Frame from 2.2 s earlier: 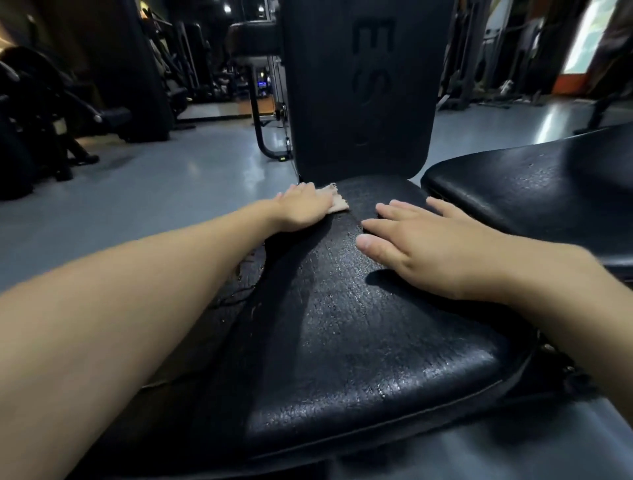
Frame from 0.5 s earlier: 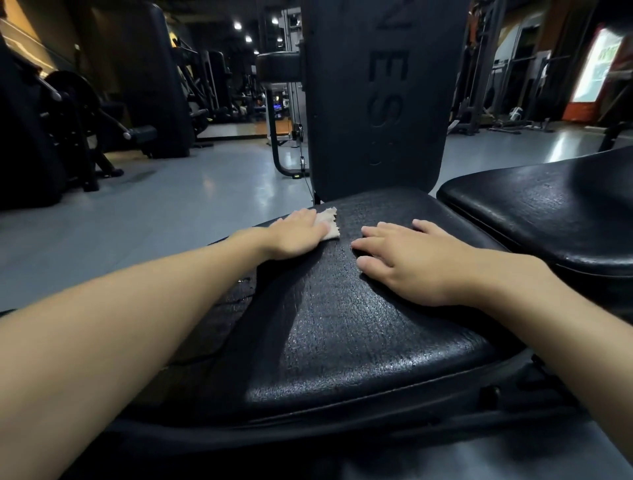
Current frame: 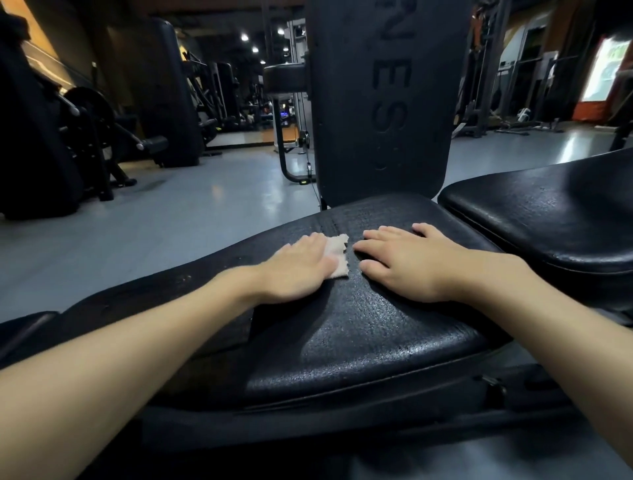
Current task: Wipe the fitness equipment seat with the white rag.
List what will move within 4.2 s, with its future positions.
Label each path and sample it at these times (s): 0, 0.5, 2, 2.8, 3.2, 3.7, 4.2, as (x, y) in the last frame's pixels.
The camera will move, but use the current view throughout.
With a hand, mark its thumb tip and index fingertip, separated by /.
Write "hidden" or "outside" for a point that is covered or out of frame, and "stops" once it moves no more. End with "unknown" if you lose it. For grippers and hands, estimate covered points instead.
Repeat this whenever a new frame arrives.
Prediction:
white rag: (331, 255) (324, 348) (269, 350) (264, 249) (227, 353) (231, 331) (243, 250)
left hand: (331, 255)/(324, 252) (328, 361)/(333, 294) (270, 369)/(274, 301) (272, 252)/(264, 240) (222, 373)/(232, 311) (229, 341)/(237, 296) (248, 257)/(247, 254)
right hand: (361, 257)/(351, 244) (339, 261)/(324, 253) (286, 293)/(282, 268) (273, 304)/(286, 268) (269, 302)/(279, 276) (226, 327)/(249, 286) (223, 331)/(241, 287)

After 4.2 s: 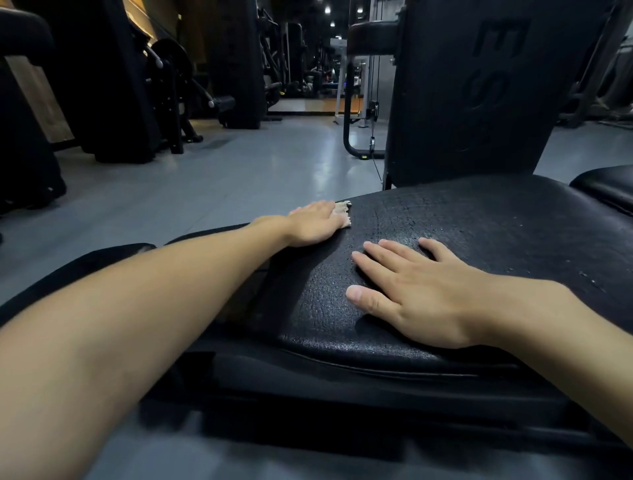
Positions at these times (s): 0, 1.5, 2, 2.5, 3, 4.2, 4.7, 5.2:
white rag: (337, 213) (321, 218) (275, 313) (299, 249) (290, 236) (278, 233) (248, 257) (210, 290)
left hand: (347, 220)/(336, 218) (327, 225)/(319, 209) (268, 335)/(285, 275) (293, 254)/(294, 227) (287, 239)/(283, 220) (275, 236)/(274, 217) (243, 267)/(256, 236) (198, 300)/(222, 263)
right hand: (349, 289)/(349, 248) (318, 297)/(331, 252) (299, 299)/(315, 252) (290, 304)/(307, 253) (290, 305)/(304, 256) (245, 291)/(272, 266) (240, 269)/(269, 244) (225, 273)/(254, 248)

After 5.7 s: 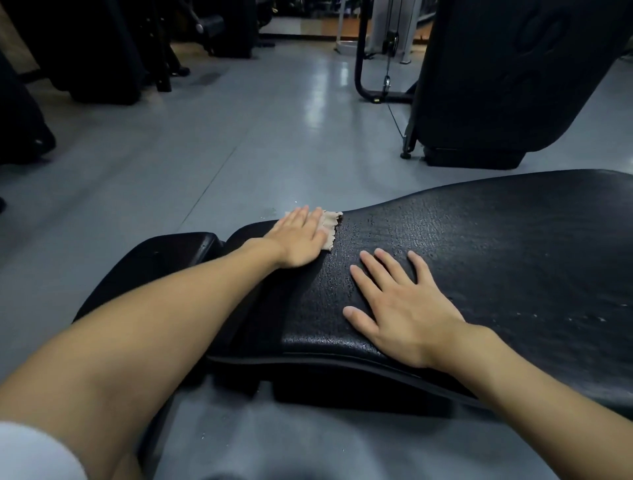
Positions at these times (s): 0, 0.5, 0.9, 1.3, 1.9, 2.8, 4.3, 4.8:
white rag: (324, 228) (300, 319) (298, 297) (297, 234) (270, 313) (264, 269) (237, 275) (267, 243)
left hand: (321, 229)/(316, 209) (298, 340)/(296, 288) (299, 307)/(297, 266) (297, 236)/(292, 216) (266, 330)/(266, 287) (266, 280)/(264, 249) (230, 277)/(238, 250) (207, 279)/(214, 265)
right hand: (348, 304)/(351, 259) (350, 310)/(351, 264) (329, 304)/(326, 263) (327, 304)/(324, 263) (319, 298)/(319, 262) (299, 302)/(297, 263) (238, 269)/(226, 247) (235, 247)/(247, 229)

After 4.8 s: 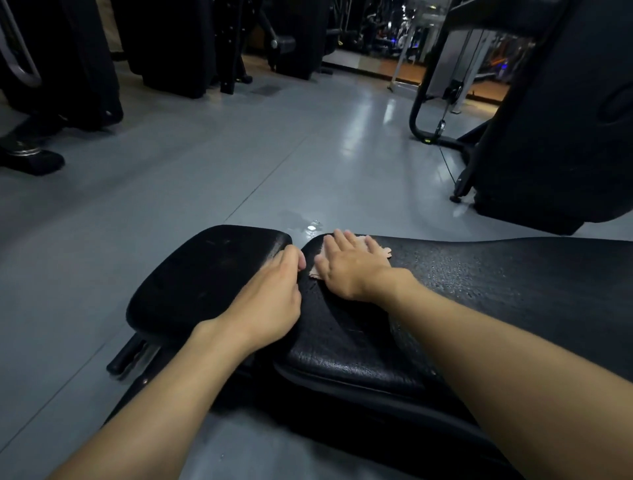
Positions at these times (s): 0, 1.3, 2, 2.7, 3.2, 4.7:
white rag: (350, 256) outside outside outside (596, 296) (332, 278)
left hand: (293, 282)/(305, 268) outside/(611, 290) outside/(611, 292) outside (603, 293)/(596, 263) (349, 291)/(332, 260)
right hand: (319, 253)/(327, 237) outside outside outside outside (475, 304)/(466, 274)

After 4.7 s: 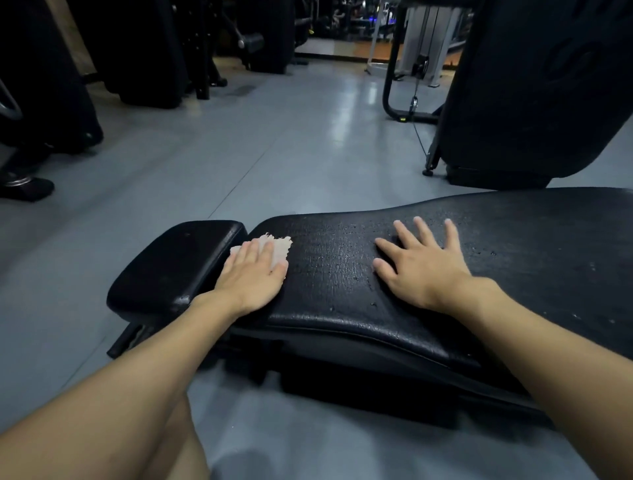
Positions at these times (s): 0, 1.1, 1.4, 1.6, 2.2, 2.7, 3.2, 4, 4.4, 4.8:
white rag: (269, 252) (517, 253) (502, 258) (526, 258) outside outside (425, 275) (253, 278) (338, 300) (546, 332)
left hand: (282, 261)/(271, 238) (546, 273)/(522, 236) (463, 252)/(474, 222) (447, 253)/(460, 228) (499, 269)/(501, 243) (479, 262)/(498, 244) (313, 253)/(345, 262) (255, 238)/(273, 232) (318, 257)/(334, 263) (457, 293)/(493, 284)
right hand: (374, 257)/(377, 235) (610, 272)/(594, 247) (523, 236)/(516, 209) (506, 261)/(499, 232) outside outside (391, 280)/(404, 255) (211, 298)/(234, 263) (318, 328)/(334, 290) (522, 352)/(525, 304)

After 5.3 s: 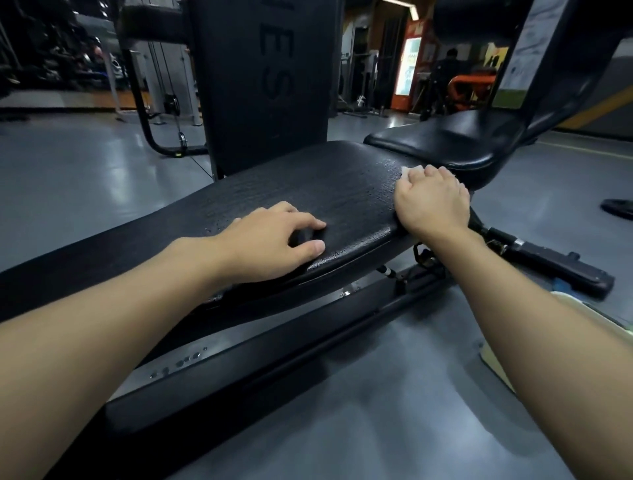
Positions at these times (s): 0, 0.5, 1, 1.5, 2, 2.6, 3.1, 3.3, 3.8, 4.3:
white rag: (420, 180) (206, 268) (85, 342) outside (110, 343) (226, 293) (221, 297) (301, 276) (299, 257) (322, 253)
left hand: (324, 241)/(329, 223) (105, 283)/(149, 266) (52, 321)/(80, 286) outside/(8, 357) (107, 378)/(112, 307) (221, 325)/(217, 264) (223, 328)/(225, 264) (303, 304)/(306, 236) (206, 248)/(224, 241) (201, 249)/(224, 242)
right hand: (410, 175)/(413, 183) (159, 304)/(195, 264) (139, 282)/(136, 268) (161, 295)/(161, 285) (165, 281)/(188, 258) (241, 254)/(254, 253) (297, 219)/(292, 206) (354, 214)/(338, 198) (233, 275)/(247, 263) (253, 271)/(262, 253)

